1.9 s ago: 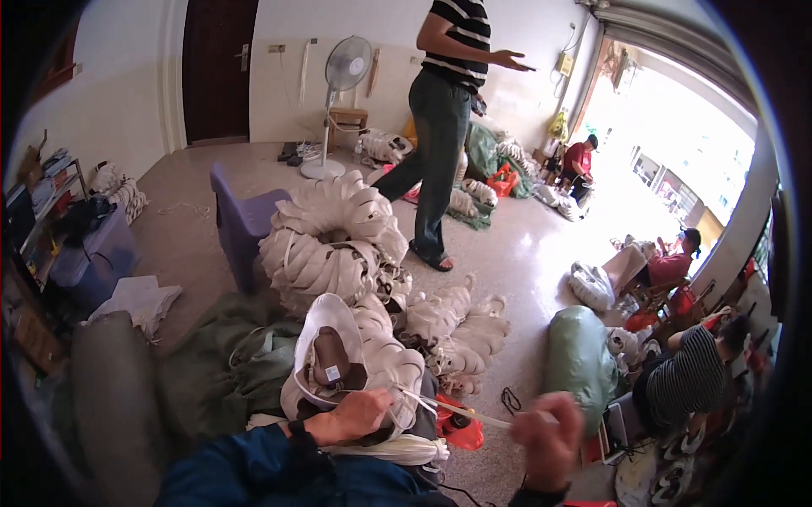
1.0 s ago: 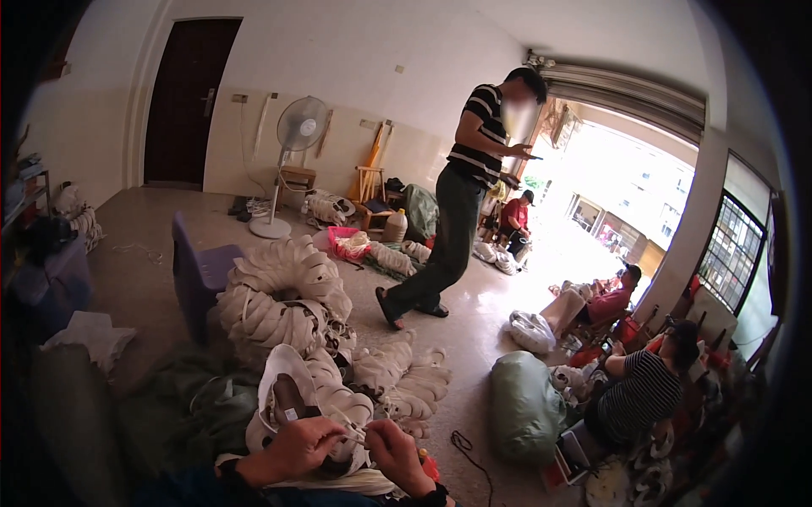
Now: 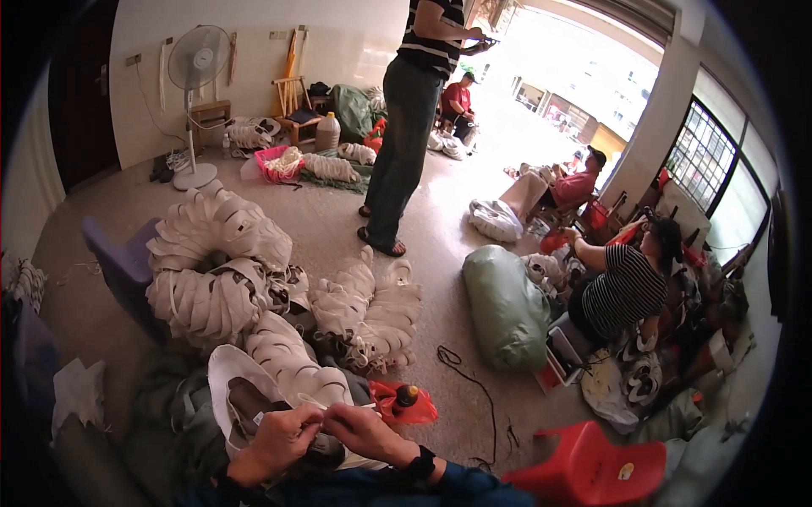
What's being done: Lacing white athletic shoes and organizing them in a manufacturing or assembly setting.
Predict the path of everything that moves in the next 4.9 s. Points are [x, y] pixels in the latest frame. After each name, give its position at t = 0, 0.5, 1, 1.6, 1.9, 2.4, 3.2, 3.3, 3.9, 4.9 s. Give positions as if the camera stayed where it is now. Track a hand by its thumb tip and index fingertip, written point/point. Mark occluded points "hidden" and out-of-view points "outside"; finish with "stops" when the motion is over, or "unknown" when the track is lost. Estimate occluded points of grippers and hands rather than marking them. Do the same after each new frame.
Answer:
white shoelace: [327, 409] [328, 411] [331, 412] [334, 417] [328, 408] [332, 413] [328, 413] [330, 414] [331, 413] [336, 439]
left hand: [322, 425]/[320, 415] [318, 427]/[321, 419] [318, 428]/[319, 421] outside outside/[305, 503] [196, 444]/[206, 435] [264, 415]/[254, 411] [265, 416]/[255, 413] [269, 442]/[255, 444] [348, 435]/[305, 398]
right hand: [328, 422]/[328, 416] [326, 429]/[325, 420] [327, 433]/[326, 425] [336, 436]/[335, 430] [335, 434]/[334, 428] [336, 446]/[335, 439] [326, 442]/[325, 433] [326, 442]/[325, 433] [321, 443]/[322, 436] [365, 396]/[356, 395]

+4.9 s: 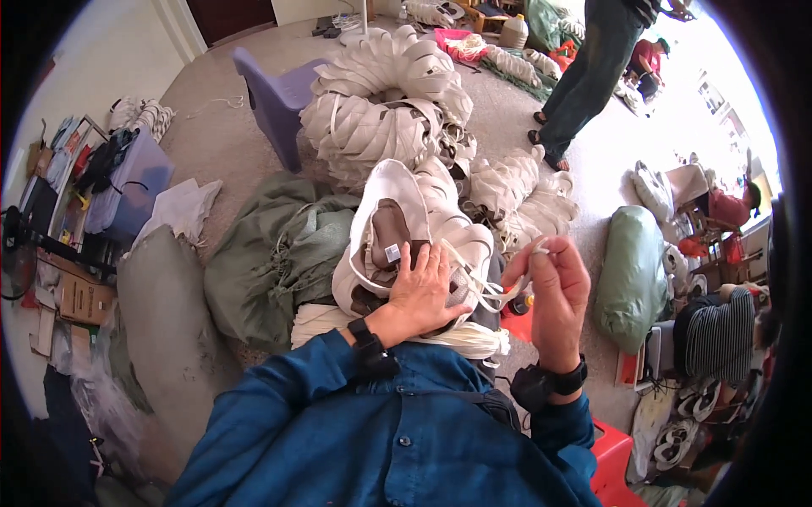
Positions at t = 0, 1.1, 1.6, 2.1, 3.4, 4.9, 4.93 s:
white shoelace: [485, 289] [474, 271] [469, 283] [469, 264] [459, 258] stops
left hand: [467, 306]/[443, 250] [475, 335]/[475, 328] [471, 335]/[468, 331] [468, 333]/[465, 330] [442, 297]/[442, 291] stops
right hand: [541, 253]/[531, 247] [495, 269]/[490, 259] [448, 244]/[453, 239] [474, 255]/[475, 254] [482, 229]/[476, 234] [483, 239]/[477, 243] [482, 239]/[476, 243]

